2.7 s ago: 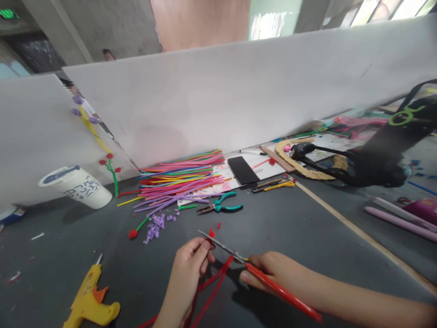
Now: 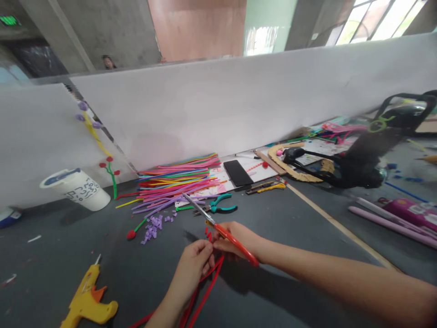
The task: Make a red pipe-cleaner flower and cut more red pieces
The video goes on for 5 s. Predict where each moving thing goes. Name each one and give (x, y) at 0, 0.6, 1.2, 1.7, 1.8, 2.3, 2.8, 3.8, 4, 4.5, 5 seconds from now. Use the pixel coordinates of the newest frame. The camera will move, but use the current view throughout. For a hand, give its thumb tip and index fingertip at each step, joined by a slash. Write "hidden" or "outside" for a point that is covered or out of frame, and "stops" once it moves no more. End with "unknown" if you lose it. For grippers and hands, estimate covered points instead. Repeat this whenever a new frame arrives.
red-handled scissors: (217, 227) (215, 228) (215, 225) (217, 219) (229, 227) (234, 256) (233, 256) (226, 250) (225, 234) (215, 233) (215, 228)
bunch of red pipe cleaners: (204, 281) (205, 284) (205, 281) (202, 275) (195, 279) (194, 281) (195, 279) (195, 280) (195, 280) (205, 287) (203, 286)
left hand: (216, 242)/(214, 256) (217, 247)/(213, 261) (216, 246)/(214, 262) (210, 244)/(212, 253) (202, 239)/(205, 247) (204, 238)/(208, 249) (206, 238)/(207, 248) (204, 241)/(207, 245) (207, 242)/(210, 249) (219, 249)/(216, 264) (216, 249)/(216, 265)
right hand: (217, 244)/(219, 243) (216, 247)/(217, 247) (220, 243)/(217, 242) (214, 233)/(225, 236) (222, 244)/(237, 243) (229, 272)/(248, 280) (228, 270)/(251, 281) (229, 270)/(240, 274) (227, 253)/(235, 254) (217, 250)/(221, 251) (218, 243)/(218, 245)

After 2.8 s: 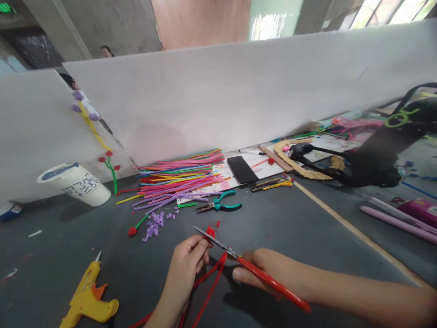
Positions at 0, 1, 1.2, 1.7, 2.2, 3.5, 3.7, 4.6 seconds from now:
red-handled scissors: (239, 258) (231, 251) (229, 233) (219, 232) (219, 227) (239, 256) (238, 256) hidden
bunch of red pipe cleaners: (199, 282) (198, 281) (197, 281) (209, 290) (206, 288) (198, 283) stops
left hand: (209, 238)/(211, 249) (207, 241)/(210, 244) (210, 242)/(213, 249) (224, 250)/(220, 265) (220, 249)/(220, 266) (205, 235)/(208, 248) (205, 235)/(208, 251) (207, 241)/(209, 243)
right hand: (233, 273)/(257, 285) (233, 271)/(246, 276) (231, 253)/(240, 255) (221, 251)/(225, 252) (222, 243)/(222, 246) (232, 268)/(250, 278) (230, 269)/(248, 278) unknown

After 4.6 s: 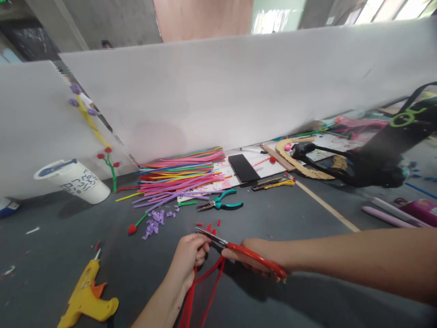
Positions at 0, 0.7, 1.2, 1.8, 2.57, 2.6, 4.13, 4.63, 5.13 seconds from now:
red-handled scissors: hidden (232, 227) (222, 227) (219, 230) (239, 252) (238, 252) (236, 251) (229, 244) (218, 230)
bunch of red pipe cleaners: (198, 281) (199, 282) (211, 285) (211, 287) (197, 284) (197, 284) (197, 282) (196, 280) (207, 285)
left hand: (208, 240)/(210, 242) (212, 237)/(214, 244) (223, 245)/(221, 258) (226, 250)/(223, 270) (205, 233)/(208, 242) (205, 233)/(208, 244) (208, 235)/(210, 245) (207, 238)/(208, 242) (220, 246)/(216, 258)

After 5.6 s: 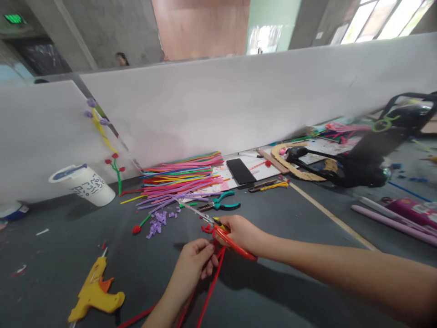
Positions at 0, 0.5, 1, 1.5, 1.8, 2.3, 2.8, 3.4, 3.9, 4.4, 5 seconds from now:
red-handled scissors: (216, 227) (236, 242) (235, 246) (236, 248) (234, 247) (231, 246) (227, 241) (218, 224) (219, 223) (226, 219) (235, 248)
bunch of red pipe cleaners: (208, 278) (196, 275) (196, 274) (198, 273) (197, 272) (197, 271) (195, 273) (208, 277) (207, 278) (197, 273) (197, 272)
left hand: (220, 243)/(217, 261) (199, 230)/(202, 237) (204, 230)/(207, 239) (205, 230)/(208, 243) (204, 230)/(207, 240) (206, 234)/(209, 238) (206, 235)/(208, 239) (218, 242)/(218, 255) (218, 245)/(219, 261) (207, 234)/(210, 242) (205, 229)/(206, 246)
right hand: (217, 240)/(217, 240) (226, 253)/(243, 257) (228, 254)/(244, 266) (228, 258)/(245, 270) (228, 255)/(246, 269) (223, 255)/(245, 266) (221, 248)/(241, 264) (215, 241)/(219, 244) (223, 239)/(223, 241) (218, 233)/(232, 238) (228, 259)/(242, 265)

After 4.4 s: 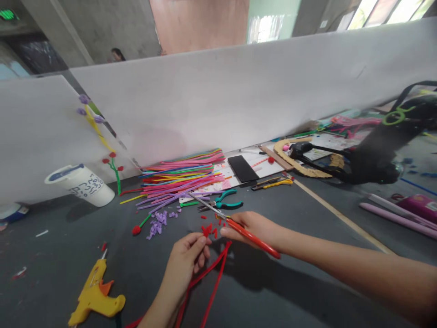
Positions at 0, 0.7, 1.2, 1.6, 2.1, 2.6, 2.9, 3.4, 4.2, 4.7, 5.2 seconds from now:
red-handled scissors: (229, 220) (238, 250) (237, 250) (234, 244) (230, 237) (224, 223) (222, 228) (219, 227) (233, 224) (223, 228) (239, 228)
bunch of red pipe cleaners: (199, 278) (198, 277) (199, 276) (197, 276) (196, 278) (207, 277) (212, 284) (210, 283) (200, 277) (209, 284) (197, 279)
left hand: (209, 236)/(212, 244) (207, 231)/(208, 249) (208, 231)/(208, 248) (208, 237)/(211, 240) (206, 235)/(208, 241) (218, 240)/(218, 250) (222, 245)/(220, 264) (222, 246)/(218, 266) (211, 237)/(213, 246) (223, 246)/(222, 269) (204, 235)/(207, 242)
right hand: (221, 235)/(236, 240) (232, 263)/(246, 268) (230, 260)/(249, 273) unknown

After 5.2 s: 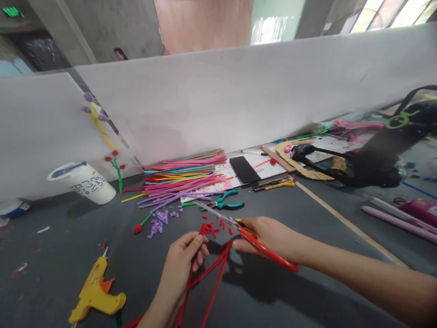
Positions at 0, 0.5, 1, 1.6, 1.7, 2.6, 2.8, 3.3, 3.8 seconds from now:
red-handled scissors: (240, 229) (245, 257) (244, 254) (241, 252) (240, 252) (223, 227) (222, 232) (225, 230) (225, 226)
bunch of red pipe cleaners: (198, 279) (200, 278) (201, 275) (202, 274) (202, 274) (213, 277) (213, 285) (213, 287) (212, 282)
left hand: (206, 235)/(208, 242) (211, 237)/(213, 249) (210, 235)/(212, 248) (212, 234)/(215, 244) (213, 234)/(215, 242) (225, 242)/(223, 258) (230, 247)/(225, 267) (228, 247)/(225, 269) (225, 247)/(223, 262)
right hand: (231, 247)/(247, 243) (237, 272)/(256, 278) (238, 272)/(258, 275) (238, 265)/(255, 274) (236, 264)/(253, 272) (223, 244)/(226, 244) (224, 250)/(226, 249) (225, 249)/(230, 248) (223, 238)/(229, 242)

